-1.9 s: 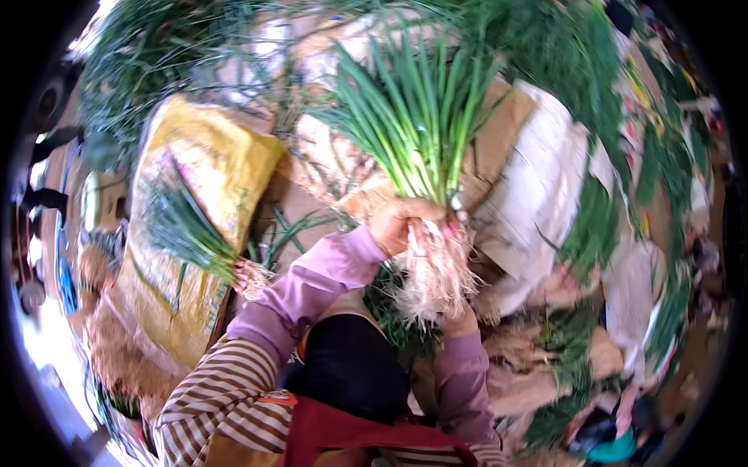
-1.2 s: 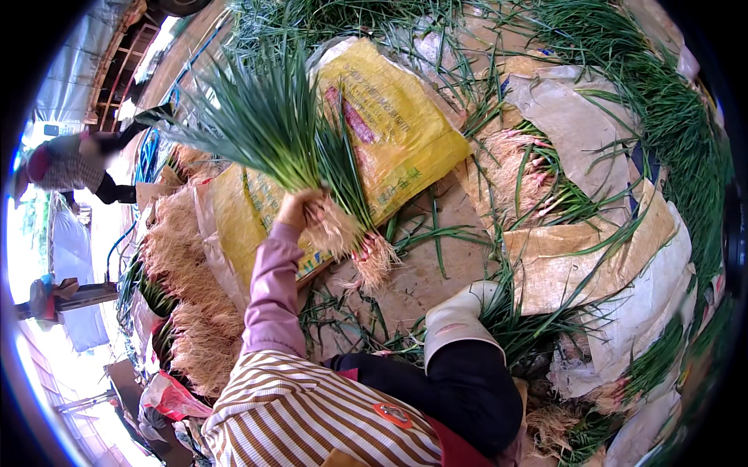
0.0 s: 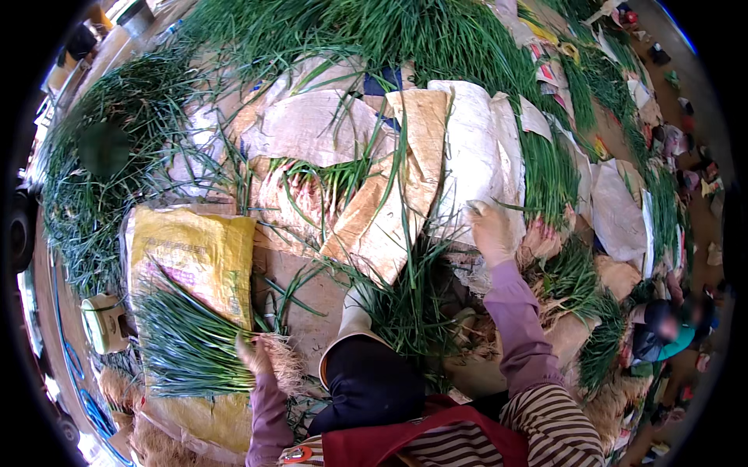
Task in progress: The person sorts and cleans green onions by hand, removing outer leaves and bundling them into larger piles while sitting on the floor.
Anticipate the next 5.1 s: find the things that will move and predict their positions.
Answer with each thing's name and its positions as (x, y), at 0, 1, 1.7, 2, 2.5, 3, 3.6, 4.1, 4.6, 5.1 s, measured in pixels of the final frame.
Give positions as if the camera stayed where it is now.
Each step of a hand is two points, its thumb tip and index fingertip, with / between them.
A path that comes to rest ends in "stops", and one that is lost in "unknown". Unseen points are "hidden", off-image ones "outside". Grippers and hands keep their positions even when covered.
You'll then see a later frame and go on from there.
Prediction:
bunch of cleaned green onions: (210, 360) (185, 350) stops
tan sack with blue and white printed side: (395, 193) (417, 192) (437, 199) (437, 199) (437, 199) (437, 199) (437, 199) (438, 180) (376, 140) (389, 142)
pale sack with blue patches: (321, 126) (321, 126) (321, 126) (335, 124) (433, 167) (654, 366) hidden hidden hidden hidden
left hand: (262, 336)/(243, 330) (346, 264)/(335, 241) (319, 175)/(306, 163) (357, 184)/(332, 164) (388, 323)/(397, 313) (334, 304)/(340, 297) (286, 238)/(283, 233) (300, 153)/(292, 153) (257, 193)/(264, 194) (388, 193)/(385, 158)
right hand: (468, 210)/(472, 205) (498, 123)/(493, 116) (510, 192)/(517, 180) (410, 136)/(415, 144) (568, 214)/(566, 208) (638, 440)/(641, 435) (541, 343)/(543, 338) (474, 210)/(478, 197) (339, 169)/(350, 160) (557, 197)/(551, 188)

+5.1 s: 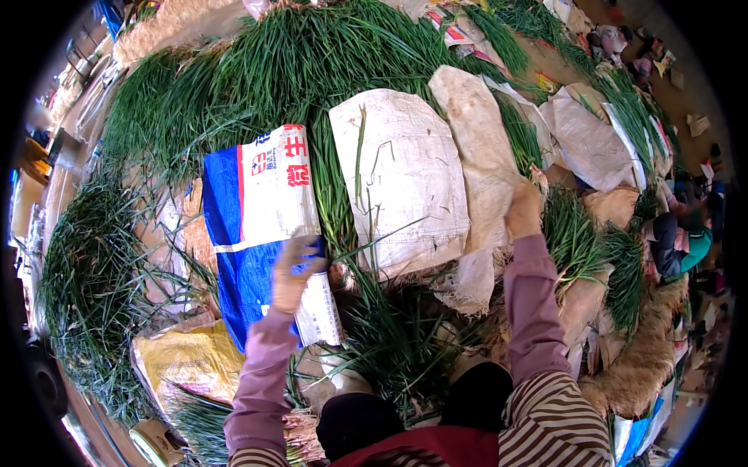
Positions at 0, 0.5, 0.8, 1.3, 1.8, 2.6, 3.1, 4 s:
white woven sack: (400, 181) (391, 163) (306, 167) (281, 222) (309, 199) (269, 201) (249, 228) (249, 228)
pile of green onions with roots: hidden (414, 220) (414, 220) (420, 188) (270, 234) (327, 199) (364, 166) (364, 166)
frayed white sack with lettering: hidden hidden hidden hidden (464, 219) (452, 200) (446, 226) (390, 218)
pile of green onions with pink bulbs: (520, 140) (520, 140) (520, 140) (520, 140) (520, 140) (520, 140) (520, 140) (469, 159)
left hand: (319, 267)/(301, 233) (366, 240)/(363, 228) (309, 220)/(316, 206) (320, 252)/(351, 228) (235, 280)/(237, 263) (334, 233)/(321, 217) (419, 206)/(405, 192) (403, 151)/(411, 139)
right hand: (506, 178)/(496, 171) (506, 185)/(499, 181) (485, 162)/(481, 159) (518, 154)/(499, 145) (324, 259)/(324, 229) (433, 219)/(441, 197) (414, 252)/(410, 231) (466, 202)/(491, 173)

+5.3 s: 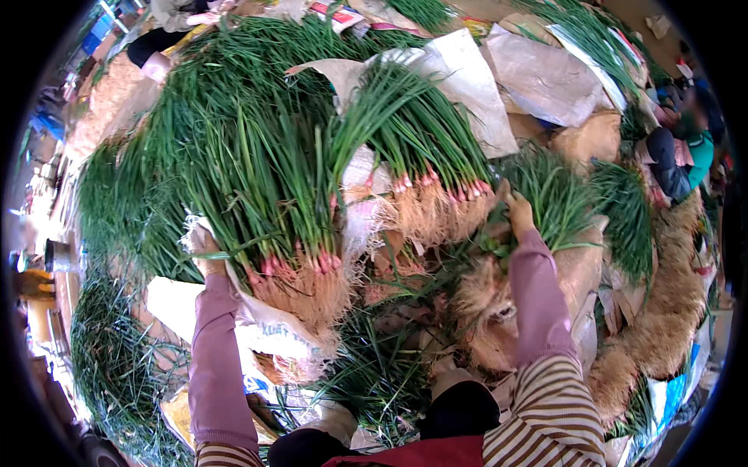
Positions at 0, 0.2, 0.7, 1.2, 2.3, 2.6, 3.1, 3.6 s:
frayed white sack with lettering: (280, 327) (358, 185) stops
pile of green onions with pink bulbs: (280, 204) (267, 197) (267, 197) (267, 197) (267, 197) (267, 197) hidden hidden
large bundle of green onions: (427, 152) (427, 152) (427, 152) (426, 152) (417, 151) (409, 144) (244, 159) (235, 244)
left hand: (202, 241)/(190, 234) (184, 242)/(165, 240) (382, 173)/(376, 170) (415, 169)/(418, 187) (429, 166)/(425, 188) (415, 161)/(412, 169) (233, 285)/(229, 273) (221, 341)/(232, 337)
right hand: (494, 192)/(495, 189) (487, 184)/(491, 181) (474, 157)/(471, 158) (466, 155)/(456, 165) (460, 160)/(441, 170) (448, 162)/(430, 167) (304, 195)/(287, 184) (387, 162)/(400, 161)

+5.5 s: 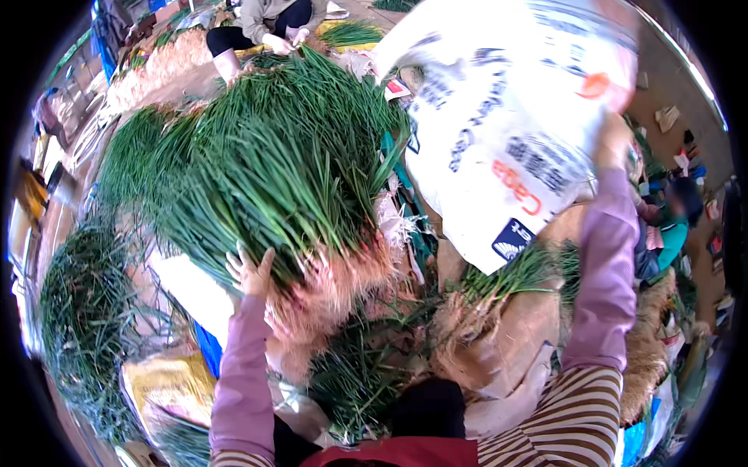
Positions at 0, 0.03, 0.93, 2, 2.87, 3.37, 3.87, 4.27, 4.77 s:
white woven sack: (193, 292) (193, 292) (206, 299) (221, 305) stops
large white sack with orange logo: (514, 128) (530, 132) (574, 420) hidden hidden hidden hidden hidden hidden
handful of green onions: hidden hidden hidden hidden (269, 359) (262, 349) (236, 362) (271, 369) (232, 382)
left hand: (273, 252)/(238, 245) (269, 254)/(237, 245) (238, 320)/(235, 311) outside/(125, 466) (282, 389)/(287, 385) (307, 392)/(315, 396) (272, 382)/(271, 371) (293, 379)/(298, 381) (246, 390)/(253, 385)
right hand: (603, 112)/(603, 118) (625, 124)/(628, 132) (584, 370)/(583, 367) (315, 308)/(326, 293) (315, 400)/(321, 391) (313, 366)/(318, 364) (265, 316)/(275, 307) (286, 365)/(292, 368) (280, 351)/(292, 345)

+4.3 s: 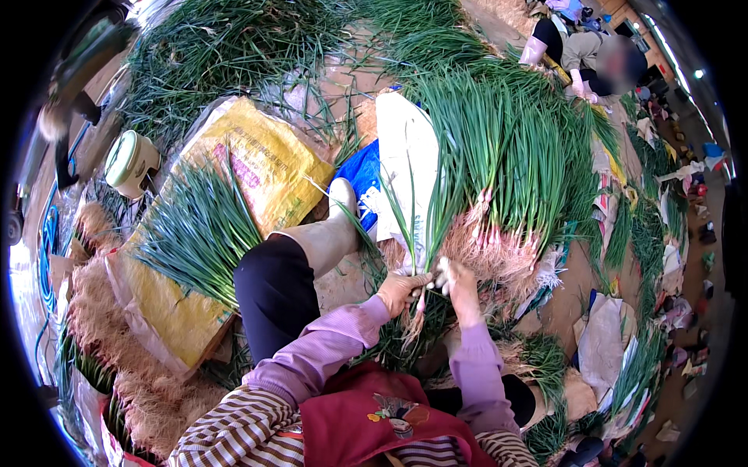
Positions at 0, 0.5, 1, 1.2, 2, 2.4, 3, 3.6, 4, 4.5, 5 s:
handful of green onions: (421, 251) (388, 224) (409, 241) (412, 244) (413, 260) (394, 230) (428, 253) (421, 262) (419, 264) (397, 238) (407, 253)
left hand: (430, 275)/(428, 280) (394, 242)/(399, 244) (423, 266)/(422, 273) (428, 276)/(423, 287) (430, 293)/(421, 300) (419, 260)/(418, 266) (445, 282)/(444, 287) (435, 298)/(431, 304) (432, 301)/(429, 309) (424, 279)/(424, 278) (431, 293)/(426, 301)
right hand: (442, 262)/(435, 268) (437, 248)/(440, 254) (425, 278)/(429, 278) (422, 264)/(421, 269) (438, 259)/(433, 263) (462, 241)/(473, 245) (437, 304)/(430, 311) (432, 303)/(427, 306) (435, 293)/(434, 294) (465, 246)/(471, 251) (435, 266)/(436, 272)

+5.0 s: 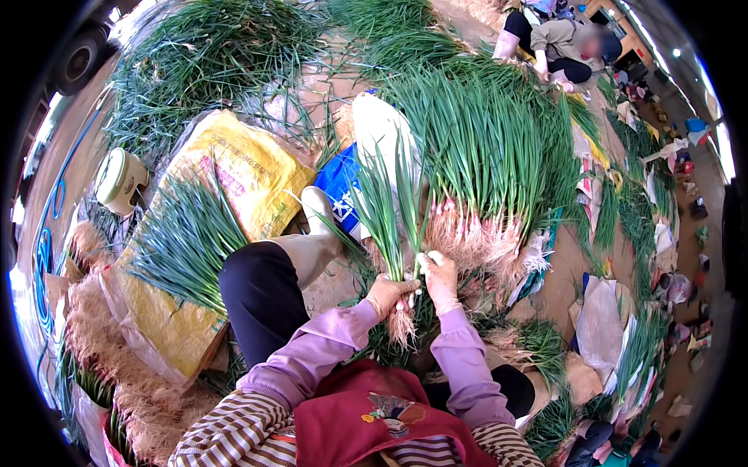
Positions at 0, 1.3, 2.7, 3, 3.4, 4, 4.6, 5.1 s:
handful of green onions: (392, 245) (397, 247) (393, 234) (399, 224) (401, 236) (389, 231) (389, 235) (373, 221)
left hand: (418, 282)/(414, 290) (416, 283)/(411, 290) (416, 281)/(414, 290) (422, 273)/(419, 287) (422, 277)/(419, 290) (402, 270)/(399, 283) (411, 285)/(411, 291) (402, 274)/(401, 285)
right hand: (419, 256)/(421, 262) (417, 252)/(415, 259) (426, 307)/(432, 306) (473, 200)/(475, 202) (420, 261)/(419, 268) (417, 284)/(420, 281) (424, 259)/(419, 259) (422, 286)/(433, 290)

